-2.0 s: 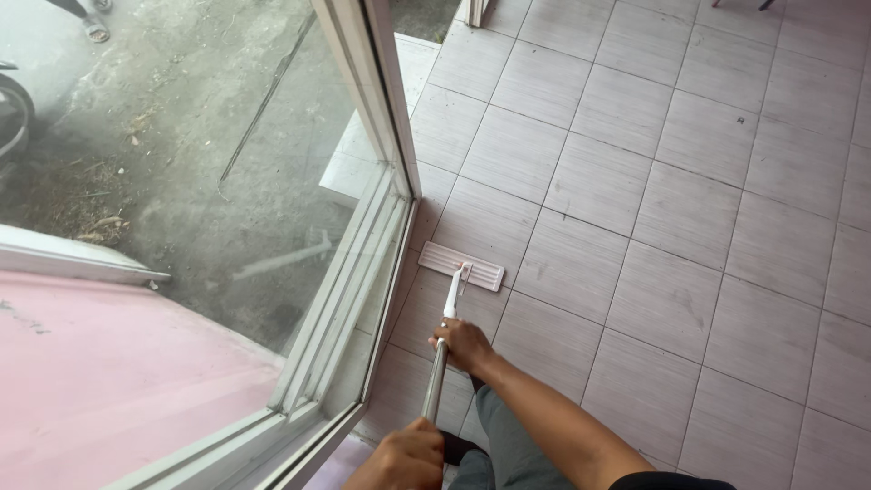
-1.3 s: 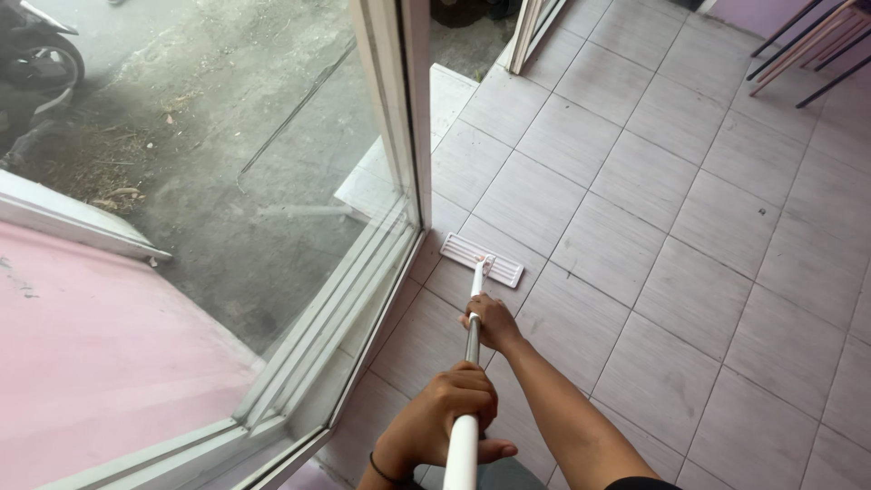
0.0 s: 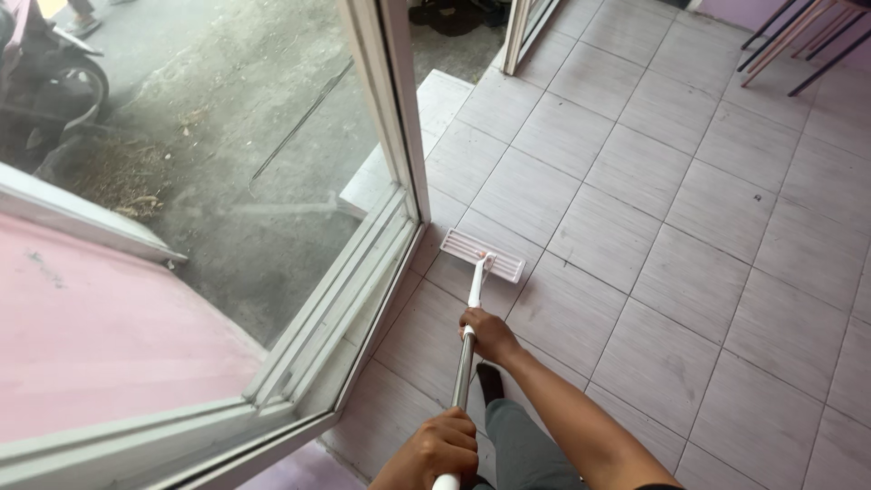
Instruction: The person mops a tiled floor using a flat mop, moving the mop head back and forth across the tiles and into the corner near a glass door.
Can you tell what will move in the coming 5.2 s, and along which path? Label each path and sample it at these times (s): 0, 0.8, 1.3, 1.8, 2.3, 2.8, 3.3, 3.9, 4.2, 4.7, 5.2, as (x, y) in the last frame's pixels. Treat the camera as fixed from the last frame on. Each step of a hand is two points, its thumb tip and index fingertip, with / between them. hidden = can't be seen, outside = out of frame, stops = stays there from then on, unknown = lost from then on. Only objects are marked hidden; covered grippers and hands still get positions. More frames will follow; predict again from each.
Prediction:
white flat mop with metal handle: (474, 301) (487, 226) (484, 196) (477, 145) (484, 127) (496, 46) (489, 48) (477, 93) (486, 52) (488, 57) (487, 42)
left hand: (477, 489)/(453, 477) (497, 361)/(477, 358) (478, 292)/(459, 294) (468, 233)/(454, 243) (474, 224)/(467, 230) (505, 86)/(483, 92) (507, 90)/(483, 99) (488, 141)/(471, 154) (509, 77)/(486, 85) (527, 69)/(497, 88) (529, 42)/(502, 54)
right hand: (461, 330)/(465, 327) (473, 261)/(477, 258) (474, 238)/(476, 237) (471, 193)/(471, 191) (477, 155)/(475, 154) (487, 103)/(487, 103) (480, 106)/(482, 105) (471, 143)/(472, 147) (478, 115)/(481, 113) (480, 123)/(485, 123) (487, 106)/(487, 105)

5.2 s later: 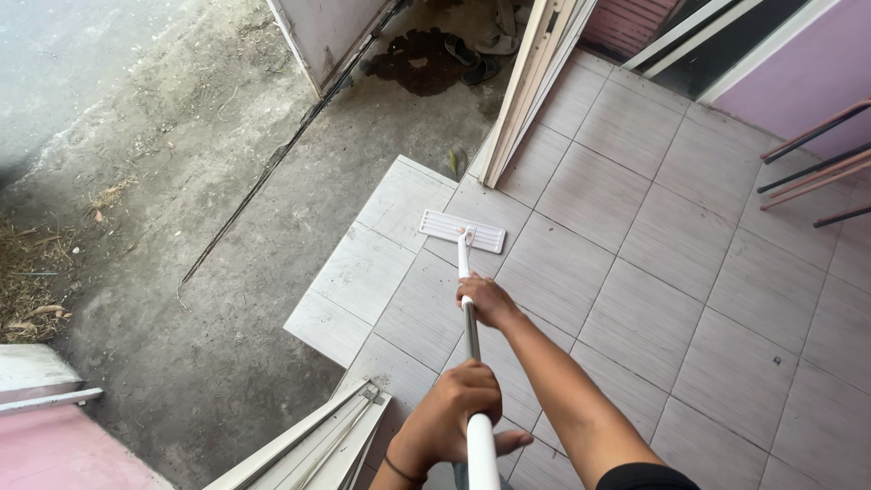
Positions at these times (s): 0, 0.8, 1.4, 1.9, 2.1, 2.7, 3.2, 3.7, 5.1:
white flat mop with metal handle: (464, 271) (457, 369) (475, 299) (501, 349) (514, 379) (496, 306) (508, 352) (537, 425) (551, 435)
left hand: (528, 446)/(482, 429) outside (598, 476)/(551, 484) outside outside (678, 445)/(639, 469) outside outside outside
right hand: (460, 302)/(461, 300) (444, 392)/(447, 383) (483, 321)/(476, 317) (507, 372)/(499, 367) (525, 395)/(515, 391) (507, 315)/(492, 314) (519, 361)/(508, 361) (550, 416)/(536, 421) (575, 466)/(582, 445)

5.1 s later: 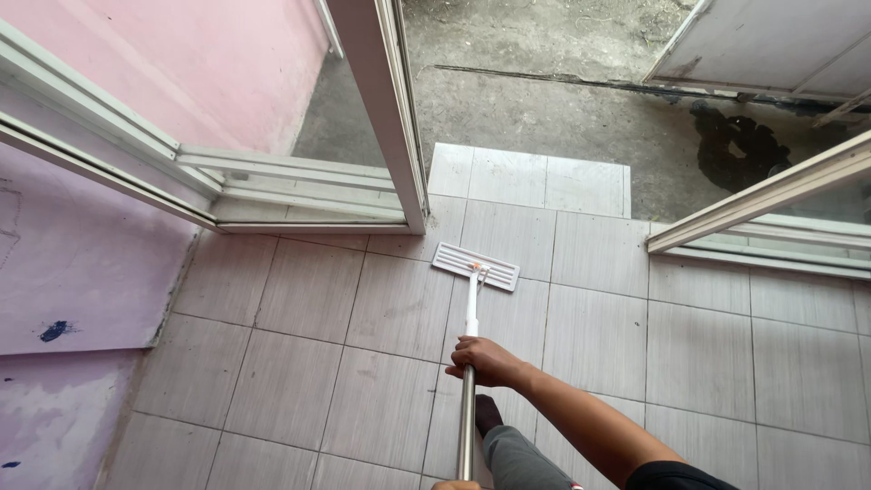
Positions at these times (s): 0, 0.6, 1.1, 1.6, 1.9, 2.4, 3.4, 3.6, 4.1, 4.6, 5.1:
white flat mop with metal handle: (471, 327) (477, 259) (469, 315) (482, 255) (487, 259) (482, 291) (455, 372) (452, 350) (409, 325) (334, 336) (352, 310)
left hand: outside (524, 437)/(485, 452) outside (533, 431)/(498, 442) (543, 452)/(505, 460) (528, 485)/outside outside outside outside outside/(162, 485) (166, 449)/(144, 422)
right hand: (448, 368)/(467, 368) (458, 305)/(475, 306) (453, 358)/(469, 358) (471, 295)/(482, 296) (474, 299)/(484, 302) (472, 332)/(482, 336) (439, 399)/(447, 404) (439, 370)/(447, 376) (397, 352)/(404, 358) (313, 353)/(320, 362) (343, 322)/(353, 330)

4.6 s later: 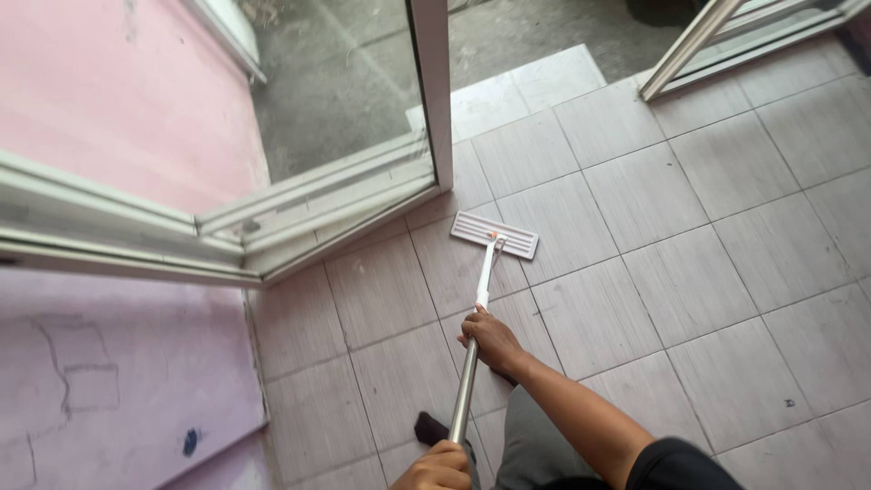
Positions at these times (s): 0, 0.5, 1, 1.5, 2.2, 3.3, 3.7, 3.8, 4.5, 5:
white flat mop with metal handle: (482, 298) (488, 264) (452, 284) (371, 319) (377, 311) (349, 342) (326, 339) (305, 350) (291, 365) (286, 445)
left hand: outside (456, 447)/(417, 440) (370, 465)/(324, 454) outside/(193, 483) outside outside outside outside outside outside
right hand: (458, 332)/(470, 336) (458, 296)/(472, 297) (419, 306)/(431, 310) (351, 333)/(360, 341) (363, 327)/(371, 334) (370, 349)/(383, 354) (343, 345)/(355, 351) (320, 355)/(333, 361) (326, 375)/(339, 374) (322, 451)/(336, 443)

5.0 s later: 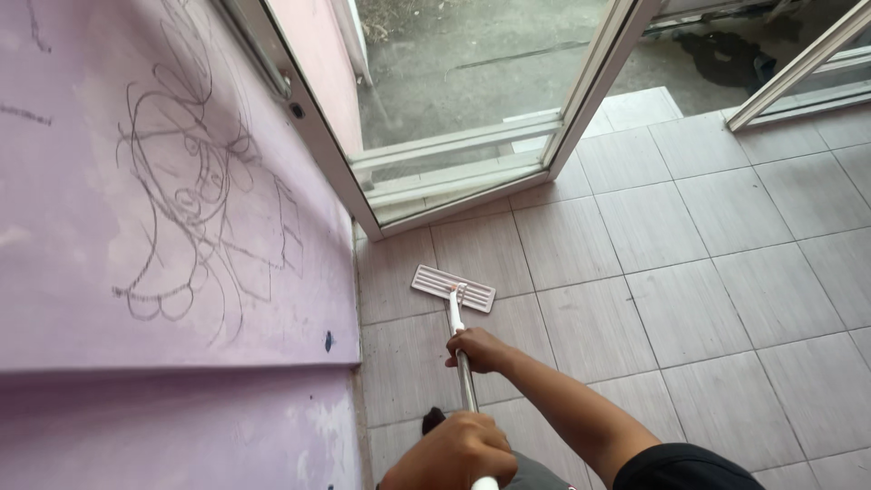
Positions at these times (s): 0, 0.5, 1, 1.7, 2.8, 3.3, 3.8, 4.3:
white flat mop with metal handle: (457, 325) (466, 318) (475, 350) (463, 326) (453, 431) (435, 349) (423, 326) (443, 456)
left hand: (525, 484)/(492, 483) (554, 481)/(507, 474) outside outside outside outside outside outside
right hand: (449, 362)/(462, 357) (455, 347)/(462, 344) (461, 374)/(473, 368) (460, 356)/(468, 350) (441, 448)/(453, 440) (431, 372)/(442, 366) (419, 356)/(431, 351) (433, 470)/(447, 460)

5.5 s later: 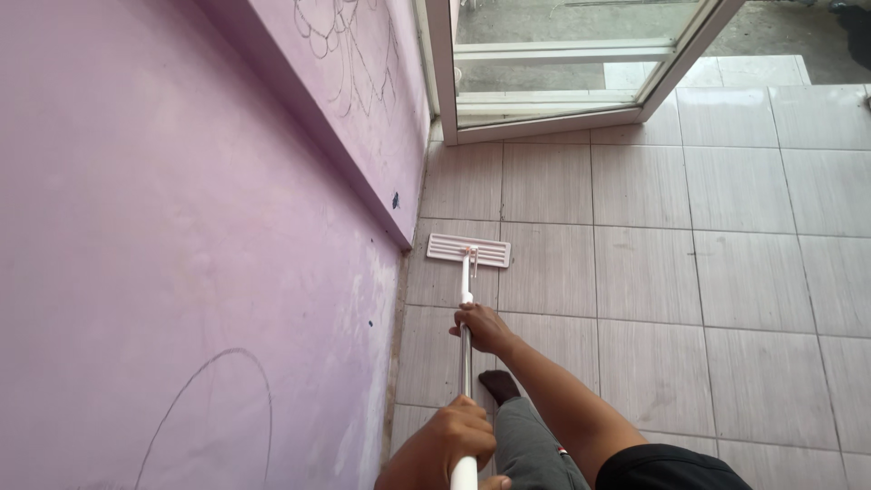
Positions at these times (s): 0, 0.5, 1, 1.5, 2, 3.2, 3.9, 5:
white flat mop with metal handle: (467, 298) (464, 374) (481, 284) (488, 256) (489, 362) (546, 259) (563, 351) (592, 271)
left hand: (505, 481)/(465, 470) outside (517, 470)/(488, 460) (529, 421)/(500, 412) outside (631, 421)/(593, 410) outside (707, 459)/(664, 444)
right hand: (451, 329)/(464, 327) (449, 392)/(461, 392) (472, 314)/(478, 312) (473, 298)/(481, 295) (471, 387)/(482, 379) (521, 294)/(528, 294) (532, 370)/(541, 367) (561, 305)/(569, 303)

